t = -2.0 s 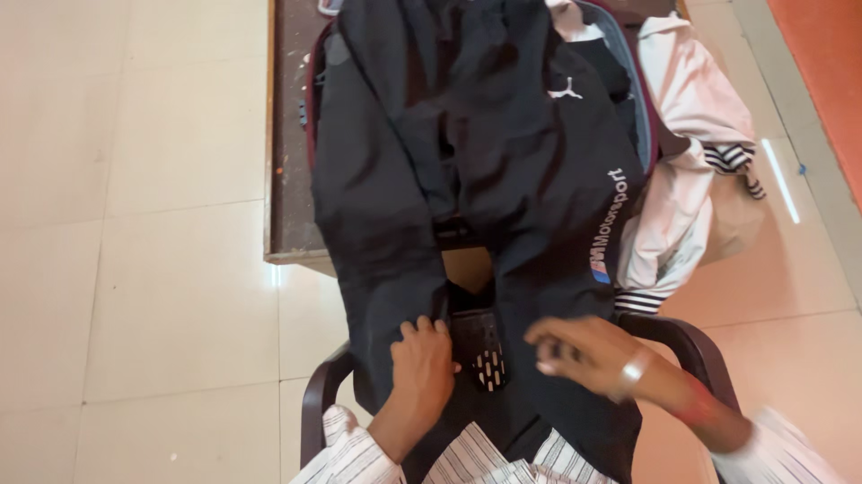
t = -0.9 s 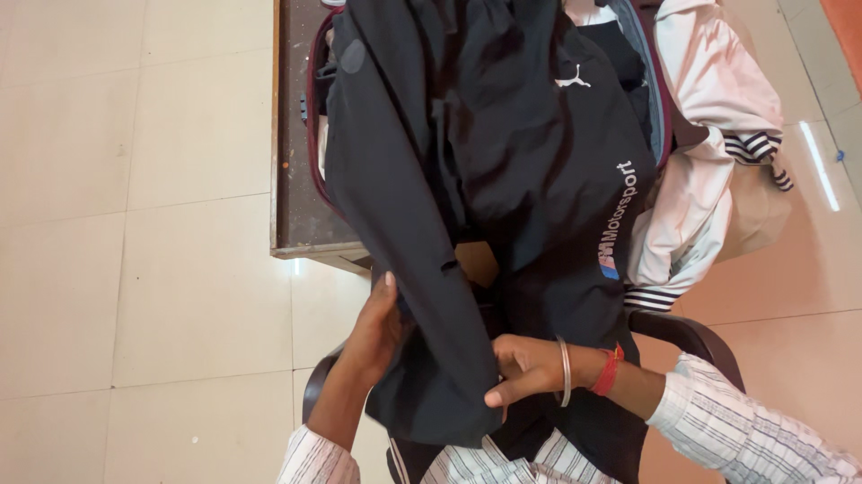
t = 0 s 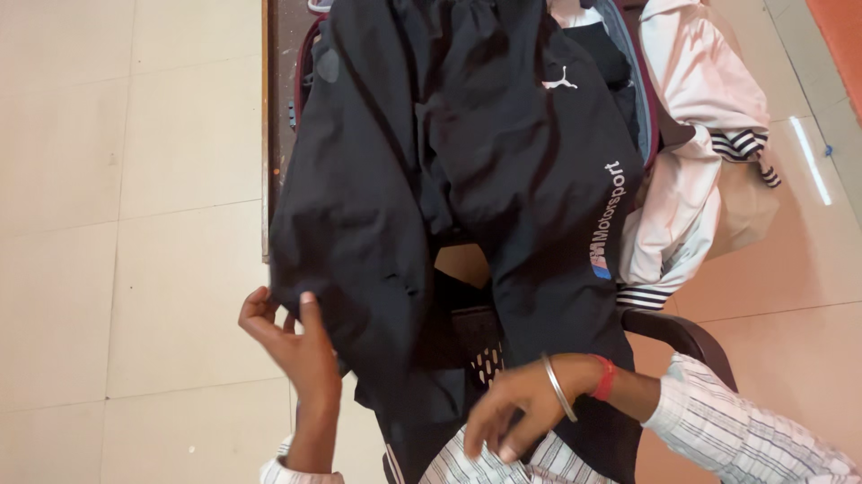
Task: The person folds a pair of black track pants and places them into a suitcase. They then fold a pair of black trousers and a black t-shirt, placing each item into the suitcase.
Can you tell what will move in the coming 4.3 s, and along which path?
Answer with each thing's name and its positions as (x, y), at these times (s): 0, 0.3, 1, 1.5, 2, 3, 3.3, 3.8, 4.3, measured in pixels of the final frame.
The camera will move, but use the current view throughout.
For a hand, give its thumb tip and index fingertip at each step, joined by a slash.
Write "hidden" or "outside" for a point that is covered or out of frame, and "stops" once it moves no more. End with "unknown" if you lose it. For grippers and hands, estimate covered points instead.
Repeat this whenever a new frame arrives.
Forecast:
black track pants with Motorsport logo: (465, 188) (465, 188) (477, 192) (484, 197) (475, 200) (475, 204) (480, 198) (468, 193) (472, 202)
left hand: (306, 293)/(264, 284) (434, 293)/(420, 262) (509, 299)/(517, 256) (411, 380)/(420, 365) (416, 328)/(391, 299) (407, 423)/(397, 344) (392, 439)/(375, 386) (535, 329)/(506, 307) (520, 320)/(525, 287)
right hand: (504, 453)/(469, 443) (511, 316)/(498, 284) (525, 333)/(522, 306) (478, 408)/(463, 360) (474, 340)/(456, 335) (466, 422)/(439, 382) outside (587, 371)/(612, 326) (577, 365)/(596, 316)

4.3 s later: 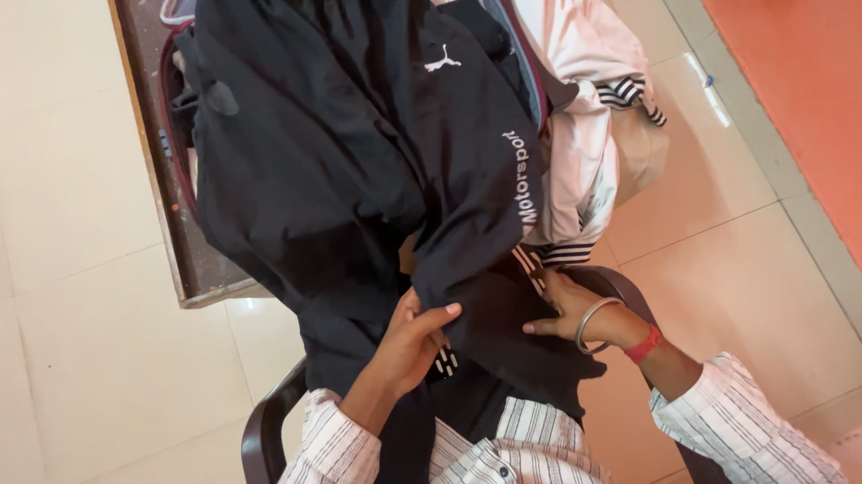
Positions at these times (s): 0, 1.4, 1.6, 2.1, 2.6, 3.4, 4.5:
black track pants with Motorsport logo: (391, 195) (398, 202) (402, 206) (389, 205) (394, 195) (374, 148) (376, 181)
left hand: (454, 306)/(456, 270) (528, 443)/(503, 361) (495, 461)/(481, 410) (326, 209)/(300, 173) (244, 62)/(207, 44) outside (362, 360)/(333, 309)
right hand: (528, 332)/(538, 280) (603, 441)/(569, 346) (646, 447)/(590, 421) (542, 179)/(516, 139) (406, 48)/outside outside (528, 365)/(503, 308)

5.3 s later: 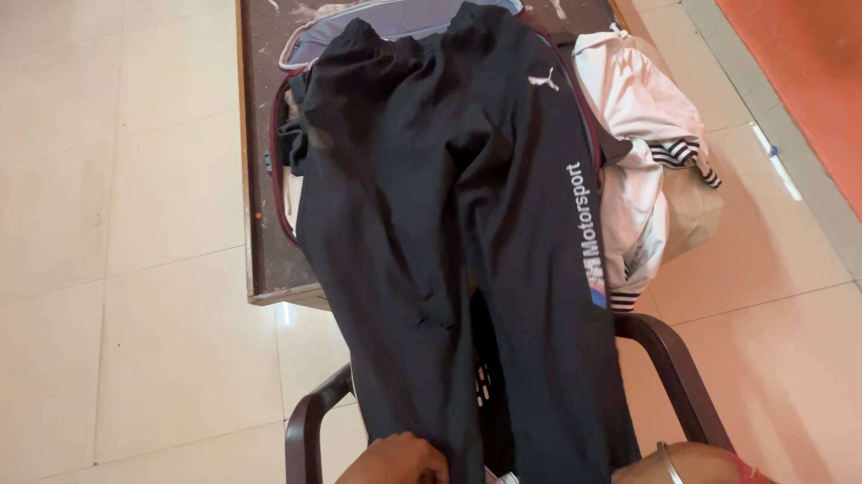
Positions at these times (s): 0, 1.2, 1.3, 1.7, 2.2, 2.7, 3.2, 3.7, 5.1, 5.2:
left hand: (427, 483)/outside (497, 304)/(489, 317) (474, 284)/(469, 286) (348, 141)/(332, 134) (354, 63)/(314, 35) (286, 56)/(250, 34) (513, 358)/(539, 306) (535, 403)/(544, 356) (510, 401)/(522, 392) (507, 403)/(518, 394)
right hand: outside/(587, 483) (542, 303)/(548, 294) (536, 303)/(542, 293) (535, 311)/(543, 303) (535, 313)/(543, 310) (534, 317)/(542, 316) (546, 295)/(547, 276) (577, 265)/(600, 240) (463, 111)/(486, 63) (458, 108)/(476, 58)

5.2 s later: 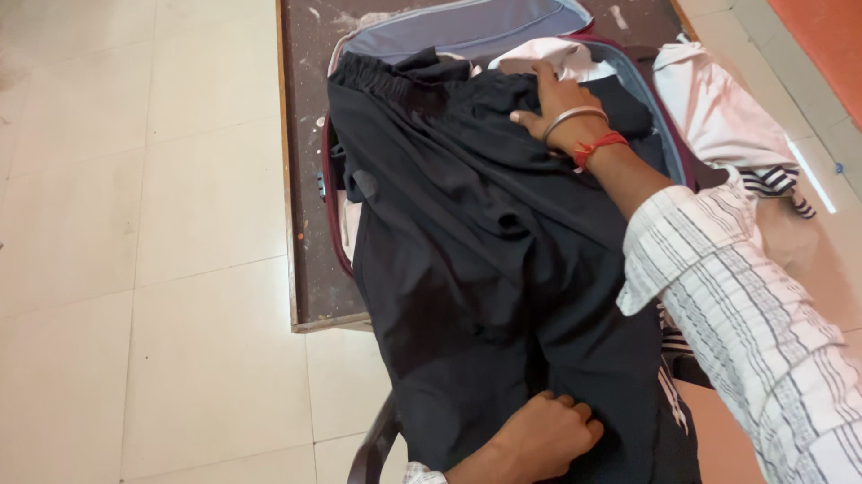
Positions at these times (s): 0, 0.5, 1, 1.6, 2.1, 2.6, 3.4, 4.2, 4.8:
black track pants with Motorsport logo: (509, 269) (508, 255) (494, 259) (507, 251) (509, 254) (542, 335) (535, 412) outside (632, 233)
left hand: (565, 445)/(578, 435) (540, 432)/(555, 410) (397, 228)/(398, 221) (385, 131)/(384, 104) (396, 135)/(403, 101) (407, 324)/(421, 290) (408, 459)/(432, 414) outside (601, 224)/(590, 169)
right hand: (517, 120)/(539, 66) (591, 52)/(624, 26) (590, 128)/(610, 83) (578, 108)/(587, 67) (588, 94)/(597, 85) (680, 241)/(654, 221) (660, 426)/(613, 371) (825, 432)/(806, 381) (676, 180)/(700, 119)

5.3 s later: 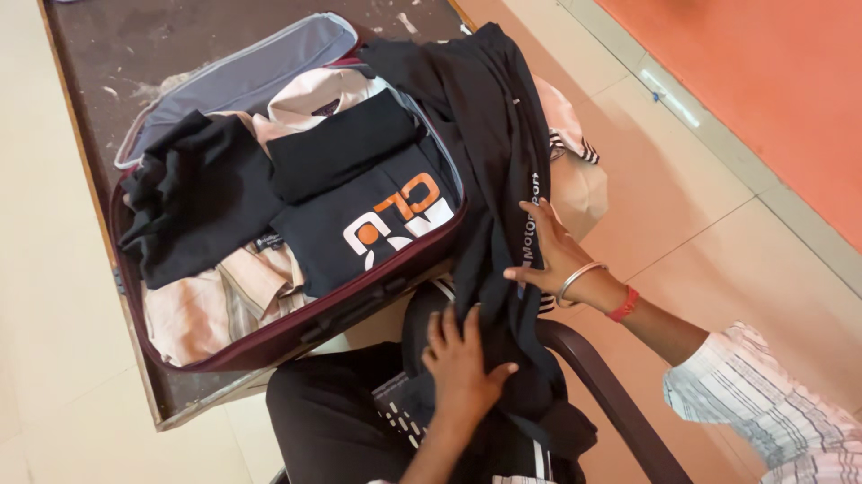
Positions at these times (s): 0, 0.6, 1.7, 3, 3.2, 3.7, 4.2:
black track pants with Motorsport logo: (498, 208) (517, 148) (529, 159) (542, 164) (541, 167) (581, 171) (561, 182)
left hand: (508, 366)/(472, 302) (536, 306)/(549, 264) (536, 307)/(541, 271) (570, 396)/(545, 344) (548, 408)/(545, 367) (440, 359)/(439, 332) (516, 385)/(501, 332)
right hand: (507, 277)/(526, 199) (573, 228)/(574, 190) (493, 99)/(508, 46) (575, 300)/(550, 269) (599, 291)/(570, 268) (640, 240)/(633, 219) (609, 231)/(585, 225)

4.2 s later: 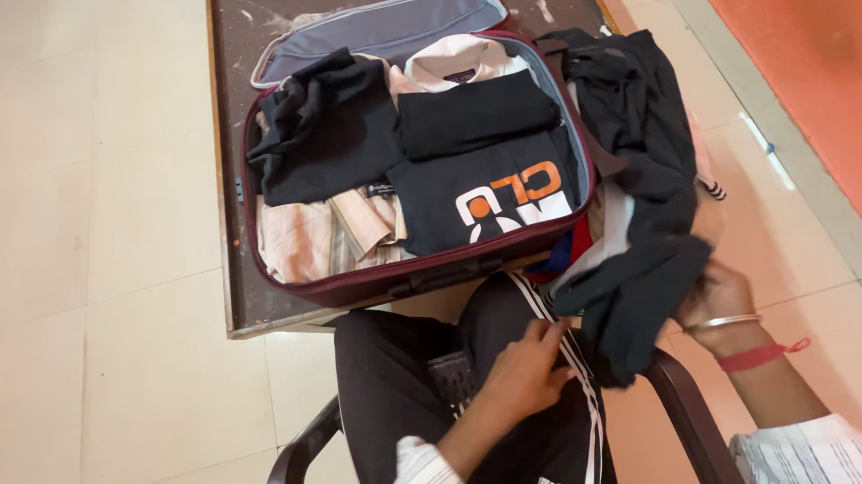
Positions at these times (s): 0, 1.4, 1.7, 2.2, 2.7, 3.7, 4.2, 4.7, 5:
black track pants with Motorsport logo: (653, 195) (661, 179) stops
dark folded trousers: (327, 128) (332, 127) (331, 126) (332, 123) (334, 121) (431, 312) (446, 289) (468, 284) (464, 301)
left hand: (574, 373)/(568, 321) (311, 129)/(274, 96) (312, 130)/(299, 112) (300, 130)/(262, 87) (296, 137)/(283, 95) (461, 410)/(462, 404) (477, 435)/(486, 388) (429, 351)/(387, 287) (391, 336)/(379, 289)
right hand: (693, 254)/(668, 243) (529, 407)/(518, 389) (529, 396)/(522, 386) (527, 382)/(524, 374) (529, 376)/(526, 369) (529, 306)/(502, 298) (494, 308)/(487, 290) (508, 317)/(488, 283) (515, 331)/(485, 296)

